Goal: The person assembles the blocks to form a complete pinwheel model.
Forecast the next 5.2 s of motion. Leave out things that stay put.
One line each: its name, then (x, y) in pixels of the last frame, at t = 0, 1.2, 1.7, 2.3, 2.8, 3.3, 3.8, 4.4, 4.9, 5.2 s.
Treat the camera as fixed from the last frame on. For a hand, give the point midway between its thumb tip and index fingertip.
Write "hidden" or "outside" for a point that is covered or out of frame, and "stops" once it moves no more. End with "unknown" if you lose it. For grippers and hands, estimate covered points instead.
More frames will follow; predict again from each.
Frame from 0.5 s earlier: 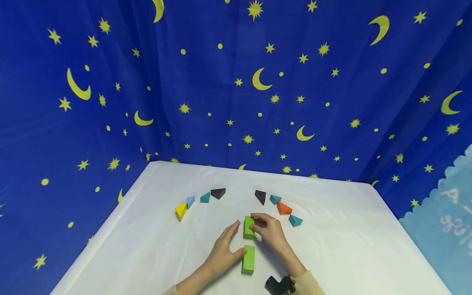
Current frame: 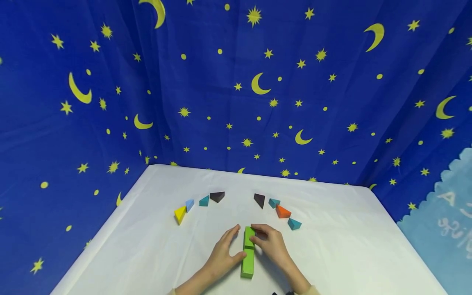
teal triangular block: (294, 224) (294, 224) (293, 223) (293, 221) (271, 213) (255, 214) (252, 218) (252, 220) stops
right hand: (249, 232) (250, 231) (296, 220) (293, 220) (271, 213) (255, 212) (250, 218) (254, 215) (248, 216) (248, 217)

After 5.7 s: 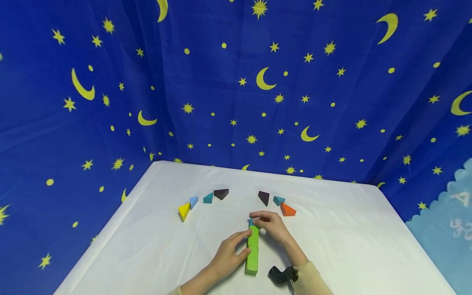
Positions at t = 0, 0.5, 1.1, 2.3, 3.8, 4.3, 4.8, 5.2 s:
orange triangular block: (288, 210) (288, 210) (287, 208) (259, 221) stops
right hand: (250, 219) (280, 200) (283, 207) (260, 216) (256, 212) (247, 218) (248, 218) (271, 197)

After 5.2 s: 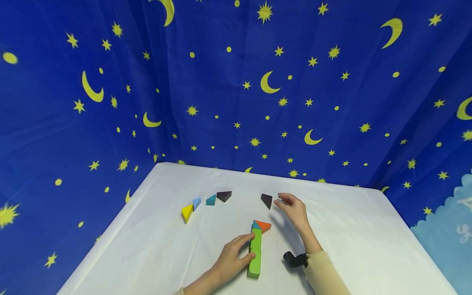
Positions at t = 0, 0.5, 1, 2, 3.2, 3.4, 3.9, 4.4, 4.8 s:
teal triangular block: (281, 203) (281, 203) (282, 202) (266, 209) (260, 213) (259, 215) stops
right hand: (274, 199) (283, 203) (284, 201) (267, 207) (261, 211) (260, 212) (260, 212) (259, 213) (262, 209)

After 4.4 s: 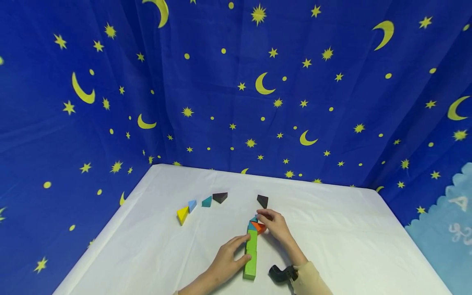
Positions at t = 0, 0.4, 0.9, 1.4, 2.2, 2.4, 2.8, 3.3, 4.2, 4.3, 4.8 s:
dark brown triangular block: (263, 201) (263, 201) (263, 201) (263, 201) (263, 201) (263, 201) (263, 201) (264, 199) (252, 209) stops
left hand: (250, 245) (250, 245) (250, 244) (250, 245) (247, 221) (252, 198) (260, 195) (265, 198) (251, 206) stops
right hand: (255, 214) (258, 210) (256, 235) (252, 247) stops

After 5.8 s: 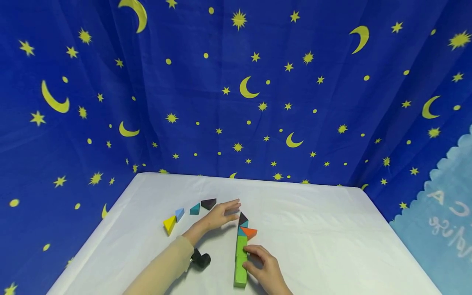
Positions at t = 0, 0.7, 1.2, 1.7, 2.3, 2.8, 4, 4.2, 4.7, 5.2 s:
teal triangular block: (195, 210) (195, 210) (194, 209) (194, 208) (201, 206) (222, 212) (233, 220) stops
left hand: (237, 208) (203, 197) (194, 202) (195, 205) (202, 203) (224, 210) (235, 218) stops

